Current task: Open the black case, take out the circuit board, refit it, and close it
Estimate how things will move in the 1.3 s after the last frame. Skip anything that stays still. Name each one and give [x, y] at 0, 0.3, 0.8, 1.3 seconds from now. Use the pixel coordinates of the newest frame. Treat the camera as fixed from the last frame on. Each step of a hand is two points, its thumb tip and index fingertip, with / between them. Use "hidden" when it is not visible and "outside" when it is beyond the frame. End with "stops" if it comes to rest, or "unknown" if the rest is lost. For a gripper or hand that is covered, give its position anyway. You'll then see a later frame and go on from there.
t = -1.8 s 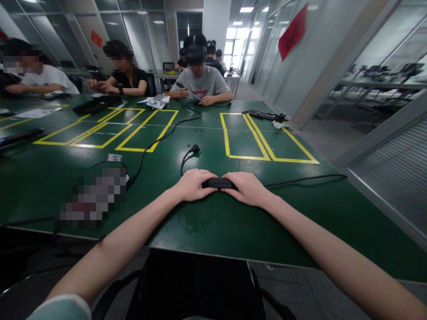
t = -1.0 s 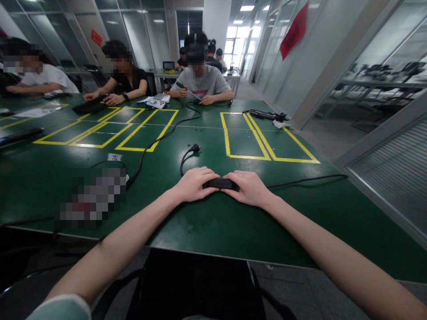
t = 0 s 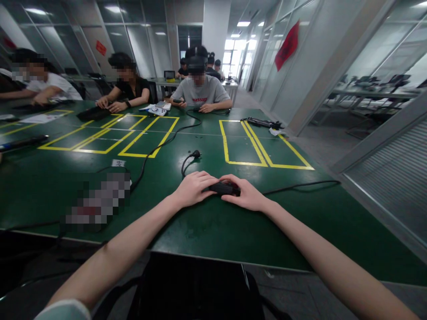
right hand: [221, 197]/[219, 183] [226, 187]/[218, 186] [223, 193]/[219, 185] [221, 195]/[217, 184]

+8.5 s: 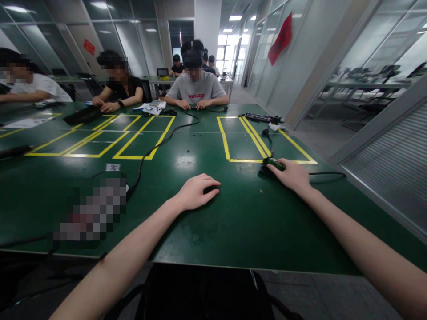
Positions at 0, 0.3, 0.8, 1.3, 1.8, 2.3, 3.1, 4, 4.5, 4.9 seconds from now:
black plastic case half (lid): [210, 189] [205, 191] [204, 190] [205, 191] [215, 182] [215, 181] [215, 173] stops
black plastic case half (base): [268, 172] [223, 209] [223, 209] [223, 209] [223, 209] [226, 208] [218, 194] stops
green circuit board with black power cord: [276, 164] [219, 195] [218, 194] [219, 194] [219, 190] [219, 189] [217, 189] [217, 193] [216, 188] [213, 184]
left hand: [218, 191]/[222, 188] [213, 196]/[223, 180] [208, 191]/[202, 194] [207, 198]/[212, 191] [205, 192]/[212, 188] [218, 206]/[210, 190] [212, 198]/[212, 182] [206, 193]/[206, 195] [206, 188]/[205, 190] [203, 184]/[204, 184]
right hand: [268, 165]/[273, 167] [213, 199]/[214, 196] [223, 194]/[214, 185] [223, 194]/[217, 187] [223, 192]/[222, 188] [226, 190]/[226, 189] [225, 191]/[218, 187] [222, 203]/[215, 187] [222, 194]/[214, 178] [221, 191]/[218, 181]

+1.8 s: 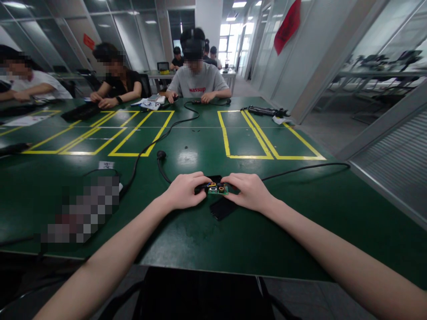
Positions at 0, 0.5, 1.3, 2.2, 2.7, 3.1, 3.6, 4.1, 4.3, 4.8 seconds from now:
black plastic case half (lid): [213, 180] [213, 179] [213, 170] stops
black plastic case half (base): [223, 208] [224, 208] [216, 193] stops
green circuit board with black power cord: [218, 188] [218, 187] [216, 187] [215, 191] [214, 186] [212, 181] [213, 181] stops
left hand: [203, 190]/[210, 186] [217, 205]/[209, 188] [211, 196]/[211, 180] [204, 191]/[204, 193] [204, 186]/[204, 188] [202, 182]/[202, 182] [202, 177]/[205, 178] [201, 176]/[202, 178] [203, 174]/[202, 178] [199, 179]/[200, 180]
right hand: [222, 190]/[220, 185] [225, 188]/[226, 187] [224, 189]/[216, 185] [221, 202]/[214, 184] [221, 192]/[213, 175] [220, 189]/[217, 179] [215, 189]/[214, 176] [217, 184]/[216, 175] [218, 183]/[217, 176] [230, 176]/[226, 174]

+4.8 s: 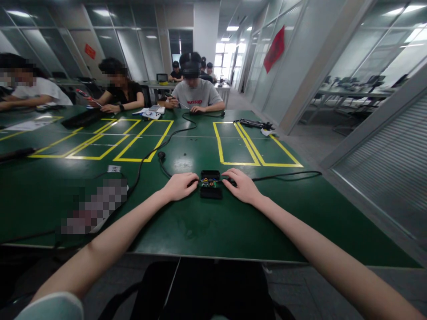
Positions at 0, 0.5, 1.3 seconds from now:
green circuit board with black power cord: [209, 183] [208, 185] [211, 196]
left hand: [197, 183]/[198, 185] [192, 183]/[194, 186] [193, 191]/[192, 197]
right hand: [224, 182]/[221, 180] [234, 186]/[233, 188] [239, 194]/[237, 199]

